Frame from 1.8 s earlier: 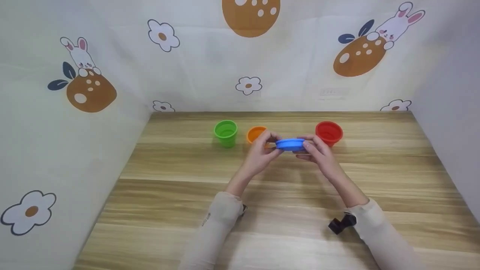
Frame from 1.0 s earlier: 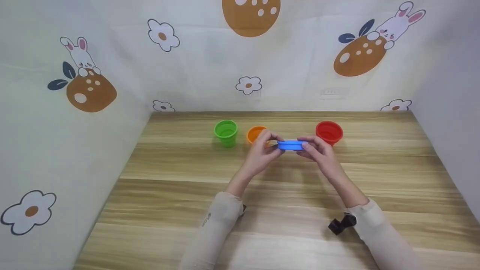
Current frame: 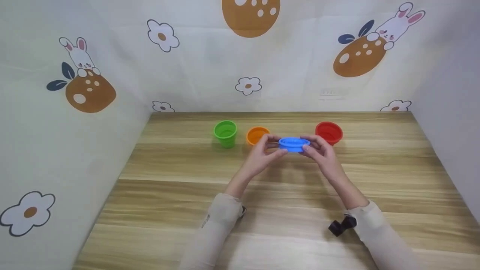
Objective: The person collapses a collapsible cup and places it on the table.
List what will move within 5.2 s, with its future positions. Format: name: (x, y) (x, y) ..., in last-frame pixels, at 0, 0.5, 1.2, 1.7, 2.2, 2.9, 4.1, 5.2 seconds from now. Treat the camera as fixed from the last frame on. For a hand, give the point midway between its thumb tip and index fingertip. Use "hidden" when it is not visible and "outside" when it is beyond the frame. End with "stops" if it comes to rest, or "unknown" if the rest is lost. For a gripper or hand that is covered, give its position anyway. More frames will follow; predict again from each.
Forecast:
red collapsible cup: (329, 135) (329, 135) (329, 135) (329, 135) (329, 135) (329, 135) (329, 135) (299, 164)
left hand: (281, 146) (280, 146) (281, 148) (282, 151) (288, 157) (292, 152) (314, 139) (294, 159)
right hand: (300, 144) (299, 145) (299, 148) (298, 150) (300, 156) (305, 157) (332, 137) (300, 158)

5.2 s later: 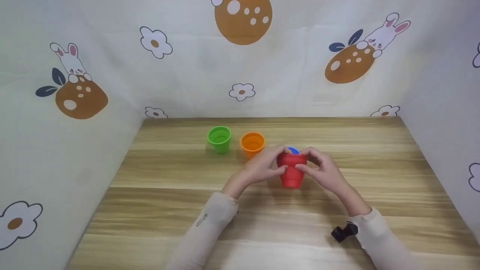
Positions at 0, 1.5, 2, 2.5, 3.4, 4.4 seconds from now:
red collapsible cup: (292, 170) (284, 164) (284, 164) (286, 168) stops
left hand: (287, 165) (274, 156) (274, 157) (278, 161) (281, 164) (282, 166)

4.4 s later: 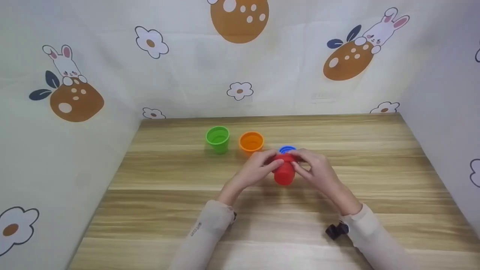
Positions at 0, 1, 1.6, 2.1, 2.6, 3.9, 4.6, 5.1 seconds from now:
red collapsible cup: (284, 169) (286, 161) (288, 160) (286, 163) (287, 161) (287, 156) stops
left hand: (282, 165) (279, 158) (281, 157) (280, 162) (279, 160) (278, 157) (277, 154) (278, 153)

